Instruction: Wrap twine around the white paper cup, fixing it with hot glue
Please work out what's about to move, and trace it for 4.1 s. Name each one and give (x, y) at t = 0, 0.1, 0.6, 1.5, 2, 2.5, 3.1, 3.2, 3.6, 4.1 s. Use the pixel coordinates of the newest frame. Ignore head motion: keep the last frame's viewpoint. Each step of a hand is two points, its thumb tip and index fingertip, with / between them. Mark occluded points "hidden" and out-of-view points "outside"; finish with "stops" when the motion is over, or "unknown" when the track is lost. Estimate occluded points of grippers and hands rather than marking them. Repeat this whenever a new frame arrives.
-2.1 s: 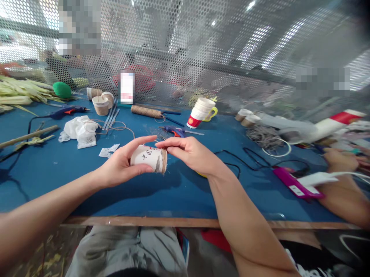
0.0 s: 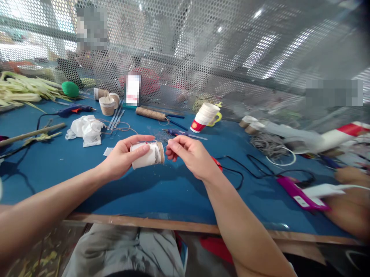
strand of jute twine: (164, 142) (163, 143) (160, 146) (158, 146) (160, 141) (158, 146) (158, 148) stops
right hand: (166, 142)/(166, 148) (163, 144)/(165, 153) (160, 150)/(163, 156) (159, 151)/(162, 155) (162, 150)/(165, 156) (159, 155)/(161, 157) stops

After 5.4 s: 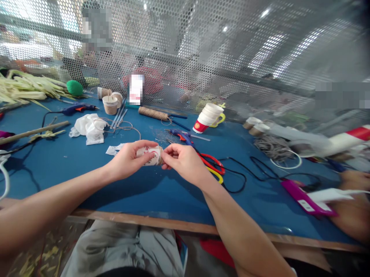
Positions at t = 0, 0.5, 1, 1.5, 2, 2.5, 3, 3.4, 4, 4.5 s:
blue hot glue gun: (184, 136) (184, 136) (184, 136) (184, 136) (183, 136) (190, 132) (184, 147) (182, 149) stops
strand of jute twine: (160, 149) (163, 146) (144, 135) stops
left hand: (156, 154)/(158, 147) (154, 154)/(158, 139) (155, 156)/(158, 139) (151, 144)/(154, 145) (151, 147)/(155, 150) (150, 147)/(153, 148) (147, 143)/(150, 146) stops
right hand: (161, 155)/(162, 159) (165, 145)/(165, 150) (159, 151)/(149, 144) (171, 138)/(162, 134) (182, 139)/(185, 137) (183, 140)/(186, 142) (176, 156)/(182, 159) (174, 157)/(187, 167) (175, 160)/(185, 169) (175, 159)/(183, 168)

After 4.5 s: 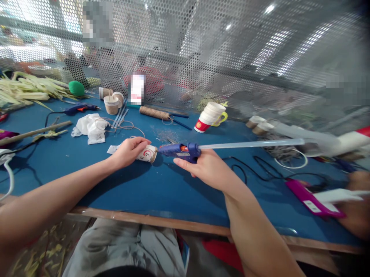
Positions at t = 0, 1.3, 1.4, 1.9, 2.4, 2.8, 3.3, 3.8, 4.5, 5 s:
right hand: (175, 159)/(183, 168) (176, 158)/(187, 167) (175, 157)/(187, 167) (175, 156)/(190, 169) (175, 155)/(185, 167) (175, 153)/(185, 166) (175, 154)/(186, 167) (176, 159)/(193, 173) (176, 161)/(191, 173) (176, 159)/(190, 170)

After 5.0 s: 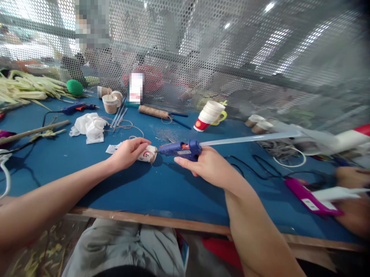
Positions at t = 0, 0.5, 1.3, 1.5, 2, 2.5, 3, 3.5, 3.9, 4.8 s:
white paper cup: (146, 153) (146, 154) (146, 153) (146, 153) (147, 153) (152, 151) (155, 157) (154, 158) (154, 160) (155, 161)
blue hot glue gun: (183, 148) (181, 145) (182, 151) (183, 146) (182, 138) (181, 130) (184, 132) stops
strand of jute twine: (142, 134) (142, 135) (142, 134) (142, 134) (142, 133) (139, 131) (145, 136) (165, 137) (175, 137) (171, 140)
left hand: (147, 144)/(150, 146) (149, 145)/(152, 146) (147, 144)/(151, 145) (148, 145)/(151, 146) (148, 144)/(152, 144) (150, 150)/(157, 143) (154, 159)/(163, 155) (153, 150)/(159, 137) (155, 152)/(160, 143) (154, 155)/(162, 146)
right hand: (176, 158)/(189, 169) (173, 153)/(187, 165) (175, 160)/(191, 172) (175, 155)/(190, 168) (174, 147)/(181, 152) (181, 132)/(182, 139) (155, 131)/(155, 139) (167, 125)/(167, 129) (175, 124)/(174, 129) (167, 132)/(169, 139)

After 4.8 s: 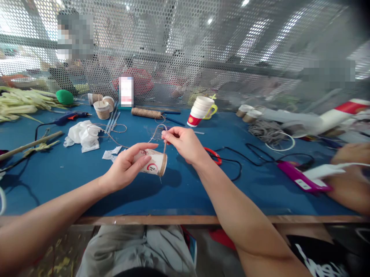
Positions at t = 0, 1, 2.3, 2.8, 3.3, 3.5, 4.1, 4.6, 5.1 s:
white paper cup: (151, 162) (149, 159) (141, 149) (142, 149) (141, 151) (143, 153) (149, 160) (153, 165) (150, 161)
strand of jute twine: (165, 139) (157, 138) (154, 132) (153, 139) (153, 138) (158, 138) (158, 142) (134, 141) (130, 140)
left hand: (150, 156)/(156, 147) (147, 152)/(152, 144) (134, 135)/(140, 132) (140, 139)/(145, 135) (143, 139)/(146, 134) (146, 143)/(148, 136) (152, 160)/(155, 144) (155, 164)/(161, 157) (149, 153)/(157, 154)
right hand: (160, 132)/(163, 138) (153, 142)/(158, 149) (162, 129)/(164, 137) (152, 150)/(157, 150) (156, 156)/(160, 156) (160, 148)/(162, 142) (155, 124)/(158, 132) (133, 123)/(134, 127) (179, 139)/(181, 139)

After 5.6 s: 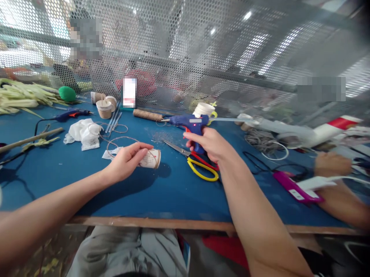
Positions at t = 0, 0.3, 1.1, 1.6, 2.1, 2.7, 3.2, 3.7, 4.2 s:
blue hot glue gun: (191, 124) (185, 143) (180, 152) (180, 154) (180, 154) (180, 153) (181, 152) (181, 150) (181, 149)
strand of jute twine: (128, 138) (116, 144) (115, 145) (115, 145) (115, 145) (115, 146) stops
right hand: (182, 136)/(185, 137) (178, 155)/(182, 159) (176, 161)/(182, 167) (177, 162)/(177, 165) (177, 163)/(180, 168) (177, 162)/(178, 165) (178, 160)/(182, 167) (176, 157)/(181, 164) (176, 157)/(183, 164)

